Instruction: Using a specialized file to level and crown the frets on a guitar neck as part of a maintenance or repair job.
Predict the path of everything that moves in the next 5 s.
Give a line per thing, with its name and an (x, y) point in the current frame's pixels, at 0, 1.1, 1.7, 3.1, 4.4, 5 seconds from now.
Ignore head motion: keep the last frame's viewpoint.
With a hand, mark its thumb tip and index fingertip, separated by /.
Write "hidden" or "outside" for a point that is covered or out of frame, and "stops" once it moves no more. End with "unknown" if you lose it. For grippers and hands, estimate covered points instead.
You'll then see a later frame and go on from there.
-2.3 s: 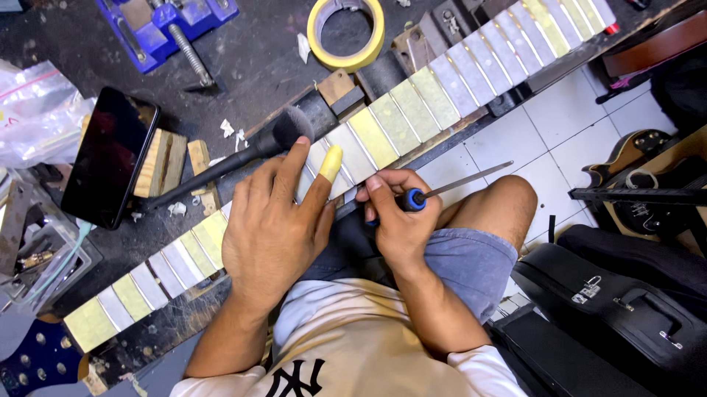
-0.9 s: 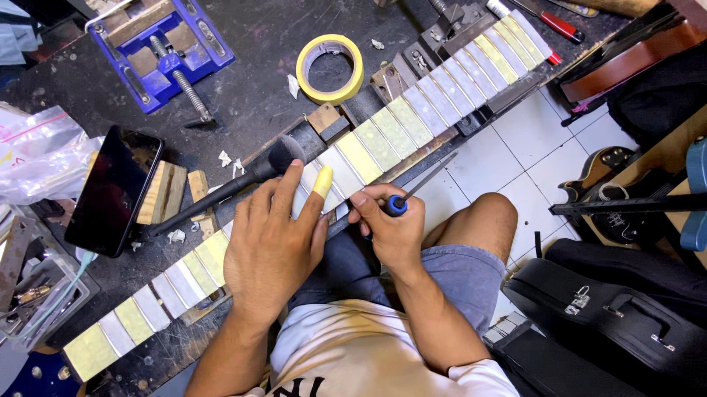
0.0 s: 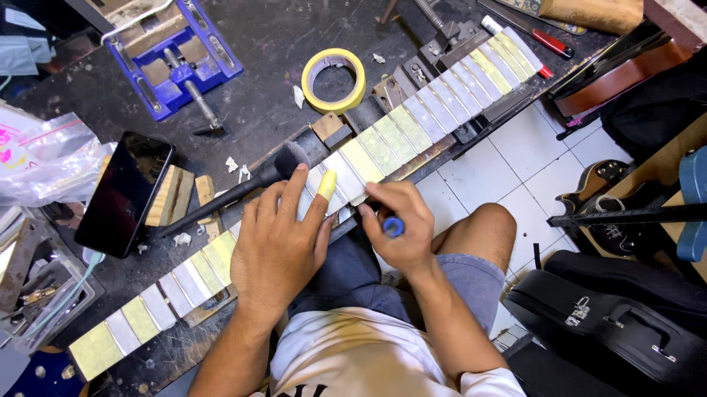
fret file with blue and black handle: (392, 225) (286, 105) (472, 173) (453, 254) (445, 267) (456, 261)
strip of whitish masking tape: (346, 178) (297, 99) (392, 190) (386, 188) (405, 213) (402, 215)
left hand: (326, 218)/(321, 195) (328, 217)/(320, 192) (362, 216)/(335, 156) (386, 223)/(368, 176) (403, 235)/(402, 229) (396, 235)/(392, 226)
right hand: (368, 201)/(379, 183) (311, 112)/(316, 107) (413, 171)/(415, 171) (395, 224)/(410, 207) (405, 227)/(406, 230) (408, 227)/(409, 236)

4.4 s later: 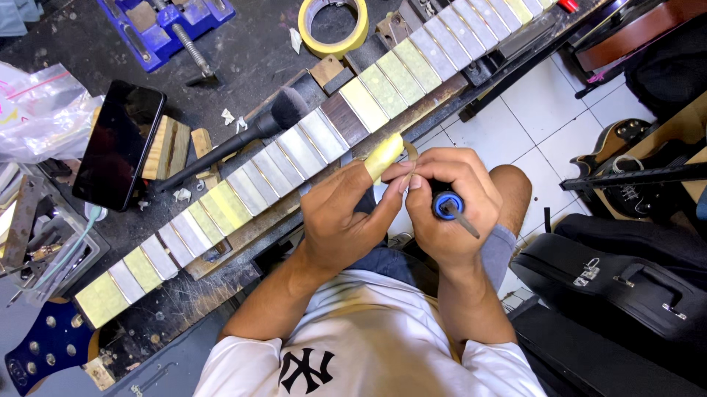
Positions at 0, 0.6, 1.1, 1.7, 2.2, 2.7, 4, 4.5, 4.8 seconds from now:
fret file with blue and black handle: (453, 211) (464, 205) (461, 210) (451, 218) (436, 218) (430, 217) (459, 193) (463, 190) (455, 197)
left hand: (407, 175)/(406, 167) (401, 177)/(396, 166) (403, 178)/(390, 153) (398, 169)/(396, 164) (397, 176)/(393, 165) (393, 173)/(390, 157) (400, 172)/(400, 164) (404, 180)/(396, 143) (395, 177)/(391, 161)

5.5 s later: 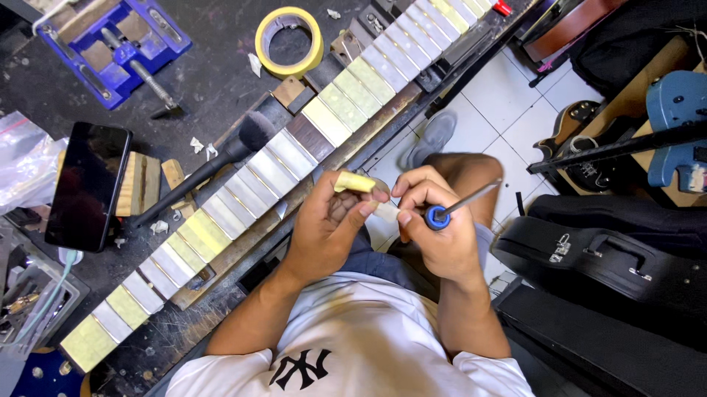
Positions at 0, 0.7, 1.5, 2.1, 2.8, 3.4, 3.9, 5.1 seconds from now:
fret file with blue and black handle: (446, 212) (472, 199) (481, 175) (440, 152) (433, 146) (372, 163) (377, 156) (379, 150)
strip of whitish masking tape: (386, 206) (398, 231) (419, 199) (377, 188) (363, 159) (304, 154) (313, 142) (313, 144)
second strip of whitish masking tape: hidden hidden (229, 182) hidden hidden (242, 196) stops
left hand: (371, 199)/(370, 186) (365, 216)/(354, 213) (250, 212)/(248, 210) (296, 181)/(279, 180) (339, 162)/(330, 137) (285, 128)/(271, 91) (302, 109)/(279, 72) (298, 108)/(270, 59)
right hand: (398, 205)/(404, 216) (440, 232)/(435, 234) (455, 205)/(452, 206) (414, 183)/(410, 186) (388, 159)/(392, 167) (334, 169)/(340, 174) (341, 161)/(344, 167) (342, 164)/(341, 168)

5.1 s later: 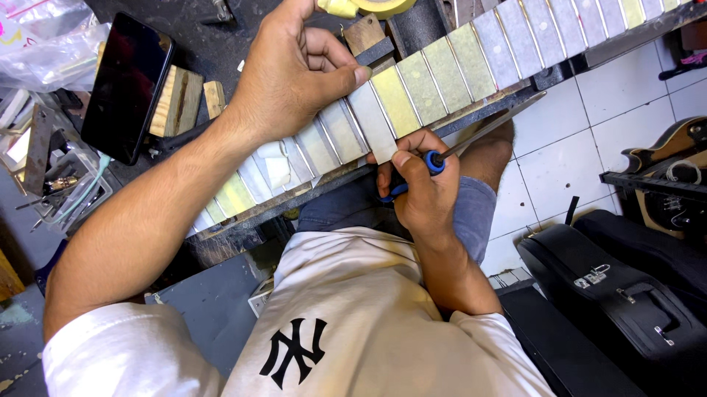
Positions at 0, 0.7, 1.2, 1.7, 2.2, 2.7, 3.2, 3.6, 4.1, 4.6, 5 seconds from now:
fret file with blue and black handle: (447, 154) (449, 155) (436, 157) (466, 165) (468, 168) (461, 172) (461, 174) (465, 174) (462, 168) (466, 171) (468, 175)
left hand: (369, 75)/outside (369, 75)/outside (369, 73)/(361, 43) (394, 134)/(380, 86) (384, 143)/(384, 61) (387, 143)/(393, 65) (386, 142)/(391, 54) (384, 144)/(388, 62) (383, 146)/(382, 51) (294, 170)/(280, 118) (280, 175)/(273, 132)
right hand: (398, 157)/(395, 159) (400, 158)/(397, 160) (397, 147)/(399, 156) (420, 152)/(423, 164) (421, 155)/(422, 167) (414, 158)/(414, 169) (414, 160)/(416, 170) (419, 158)/(420, 166) (413, 154)/(415, 163) (417, 158)/(419, 166) (420, 158)/(420, 169)

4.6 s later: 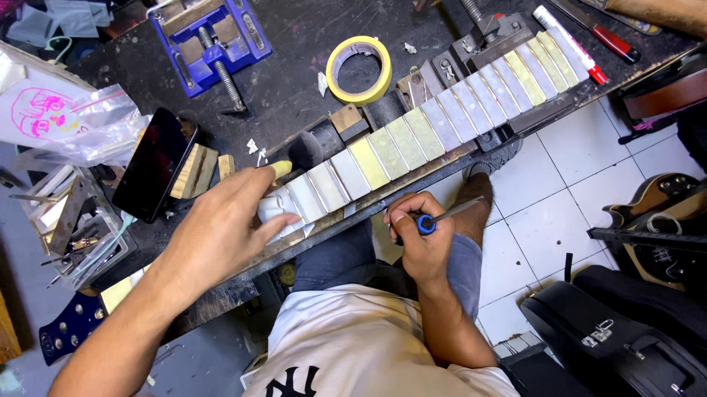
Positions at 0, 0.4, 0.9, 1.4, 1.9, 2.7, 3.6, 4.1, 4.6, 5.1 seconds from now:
fret file with blue and black handle: (435, 219) (437, 222) (434, 223) (423, 226) (418, 231) (421, 225) (410, 223) stops
second strip of whitish masking tape: (272, 208) (268, 212) (263, 216) (264, 219) (346, 218) (356, 214) (350, 219) (346, 218) (347, 211) (343, 210)
left hand: (289, 221)/(279, 180) (277, 225)/(273, 191) (270, 212)/(269, 184) (271, 206)/(266, 188) (356, 215)/(363, 198) (356, 208)/(354, 196) (358, 225)/(358, 198) (355, 210)/(353, 193) (353, 210)/(342, 193) (350, 209)/(350, 181)
right hand: (394, 211)/(396, 217) (396, 211)/(397, 219) (394, 214)/(396, 221) (382, 221)/(385, 226) (385, 227)/(379, 204) (369, 223)/(386, 205) (360, 216)/(375, 202) (354, 224)/(376, 200) (361, 225)/(374, 207) (364, 222)/(372, 213)

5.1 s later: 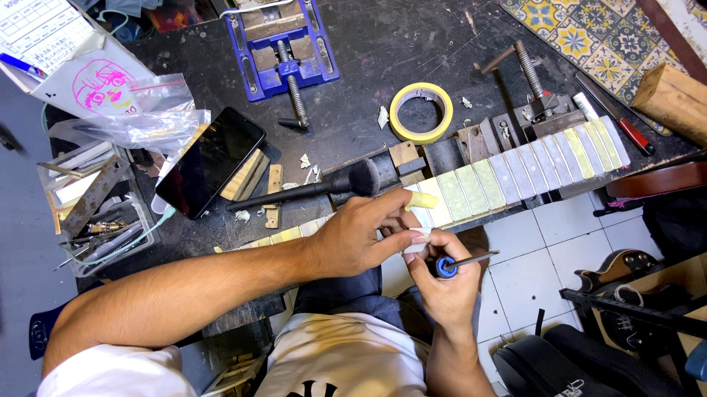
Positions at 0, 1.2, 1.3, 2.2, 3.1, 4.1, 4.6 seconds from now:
fret file with blue and black handle: (455, 264) (472, 267) (472, 268) (478, 269) (485, 275) (475, 249) (470, 250)
second strip of whitish masking tape: (416, 241) (423, 238) (422, 238) (425, 236) (428, 239) (422, 209) (423, 209)
left hand: (420, 241)/(423, 214) (416, 225)/(405, 209) (413, 223)/(407, 206) (417, 219)/(423, 197) (411, 222)/(414, 192) (414, 186)/(412, 156) (421, 183)/(415, 168)
right hand: (408, 253)/(419, 246) (426, 250)/(430, 249) (427, 252)/(430, 249) (435, 249)/(437, 251) (440, 253)/(441, 265) (434, 232)/(431, 242) (432, 228)/(432, 240)

